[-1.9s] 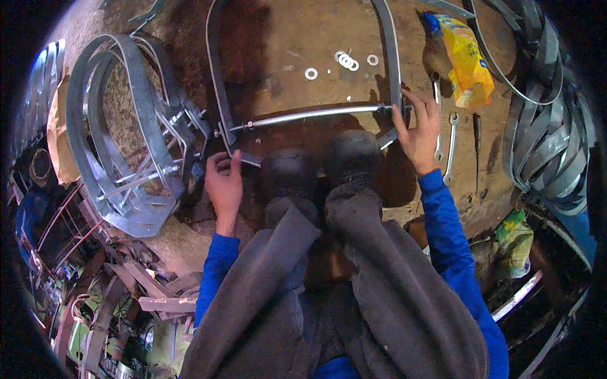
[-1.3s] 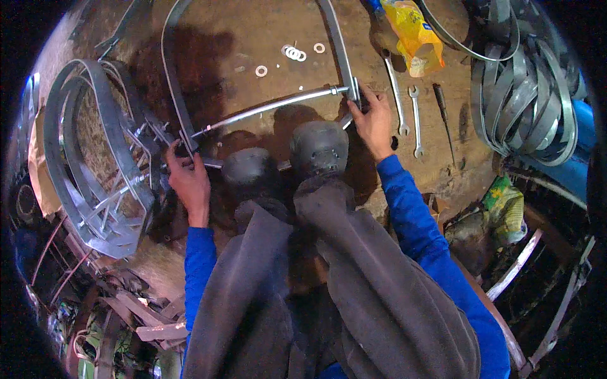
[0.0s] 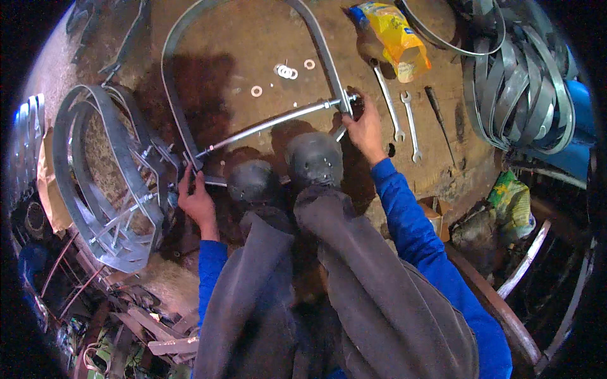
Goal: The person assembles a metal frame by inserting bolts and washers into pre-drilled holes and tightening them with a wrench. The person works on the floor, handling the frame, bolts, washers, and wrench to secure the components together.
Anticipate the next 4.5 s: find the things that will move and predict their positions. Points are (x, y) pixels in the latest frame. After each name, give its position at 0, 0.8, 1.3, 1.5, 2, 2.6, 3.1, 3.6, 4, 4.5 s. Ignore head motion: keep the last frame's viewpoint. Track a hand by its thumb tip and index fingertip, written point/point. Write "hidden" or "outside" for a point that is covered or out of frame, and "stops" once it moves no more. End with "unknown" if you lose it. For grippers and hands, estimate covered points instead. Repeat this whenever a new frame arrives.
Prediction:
left hand: (199, 173)/(190, 164) (199, 165)/(187, 164) (196, 167)/(185, 164) (199, 170)/(188, 162) (197, 171)/(189, 162) (198, 171)/(191, 162) (179, 179)/(184, 175) (187, 168)/(187, 158) (181, 160)/(183, 158) (180, 161)/(181, 156)
right hand: (344, 113)/(355, 90) (340, 109)/(355, 101) (338, 108)/(354, 102) (338, 108)/(355, 104) (339, 110)/(351, 104) (339, 110)/(362, 96) (358, 98)/(356, 93) (360, 97)/(357, 99) stops

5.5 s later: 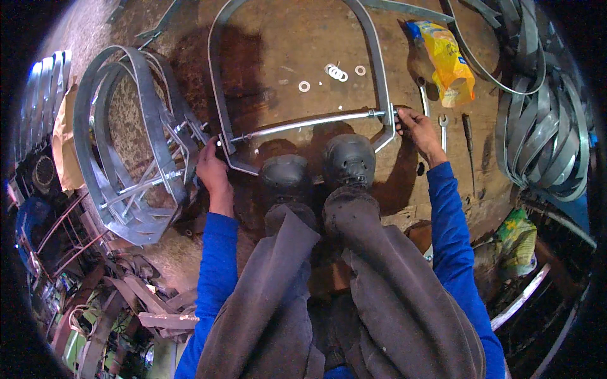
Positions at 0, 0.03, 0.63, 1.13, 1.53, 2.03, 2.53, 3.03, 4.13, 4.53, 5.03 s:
left hand: (213, 142)/(213, 137) (215, 141)/(214, 137) (215, 142)/(214, 135) (283, 128)/(284, 117) (288, 128)/(290, 119) stops
right hand: (400, 111)/(395, 113) (400, 111)/(395, 114) (399, 106)/(393, 113) (399, 106)/(394, 112) (396, 101)/(395, 115) (414, 98)/(400, 117) (411, 99)/(399, 117) (407, 101)/(401, 117) (404, 108)/(400, 110) (403, 104)/(402, 108) (402, 101)/(401, 106)

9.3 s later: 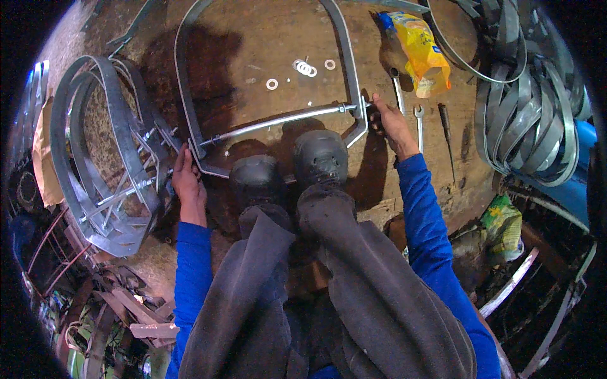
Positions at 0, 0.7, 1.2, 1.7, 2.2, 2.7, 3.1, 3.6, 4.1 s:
left hand: (187, 151)/(188, 143) (190, 147)/(191, 144) (191, 148)/(191, 144) (189, 147)/(190, 141) (188, 147)/(192, 144) (188, 149)/(187, 143) (207, 145)/(186, 142) (214, 134)/(190, 133) (217, 140)/(189, 127)
right hand: (377, 95)/(372, 114) (375, 103)/(371, 108) (373, 100)/(370, 107) (372, 98)/(367, 108) (367, 104)/(363, 109) (365, 102)/(364, 110) (347, 116)/(352, 100) (344, 125)/(353, 108) (345, 125)/(353, 107)

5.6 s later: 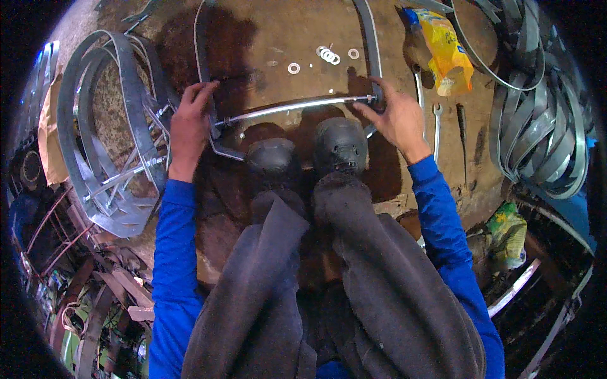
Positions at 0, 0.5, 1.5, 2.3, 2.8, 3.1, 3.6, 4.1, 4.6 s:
U-shaped metal frame with threaded rod: (296, 106) (300, 105) (299, 105) (295, 105) (298, 105) (296, 104) (306, 104) stops
large combination wrench: (420, 95) (420, 95) (420, 95) (420, 95) (420, 95) (420, 95) (420, 95) (432, 102) (433, 104)
left hand: (218, 112)/(217, 80) (221, 111)/(230, 80) (226, 134)/(230, 98) (208, 97)/(214, 69) (194, 61)/(195, 31) (205, 104)/(223, 82) (220, 129)/(213, 118) stops
right hand: (361, 108)/(375, 83) (363, 108)/(378, 81) (372, 112)/(382, 99) (381, 124)/(388, 114) (393, 130)/(399, 124) (393, 131)/(399, 123) (417, 133)/(427, 127) (419, 130)/(427, 127) (415, 135)/(423, 125)

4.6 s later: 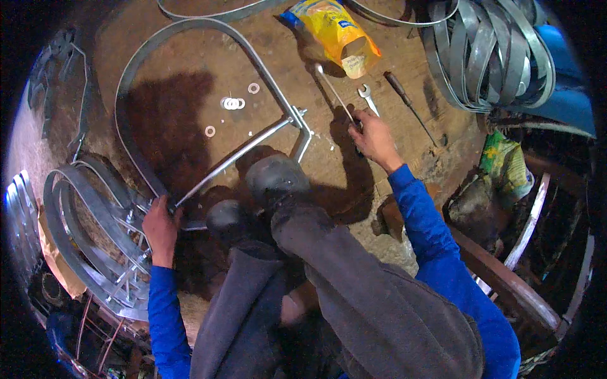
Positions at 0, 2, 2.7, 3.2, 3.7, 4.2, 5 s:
large combination wrench: (339, 98) (317, 96) (331, 156) (342, 162) (369, 157) (171, 210) (134, 240)
left hand: (176, 209)/(168, 203) (177, 213)/(173, 210) (177, 210)/(173, 207) (174, 209)/(167, 194) (173, 214)/(176, 196) (157, 211)/(175, 190) (116, 245)/(131, 237)
right hand: (350, 129)/(354, 114) (290, 92)/(301, 96) (313, 137)/(311, 136) (340, 149)/(332, 151) (368, 140)/(355, 148) (214, 215)/(203, 187) (382, 122)/(387, 113)

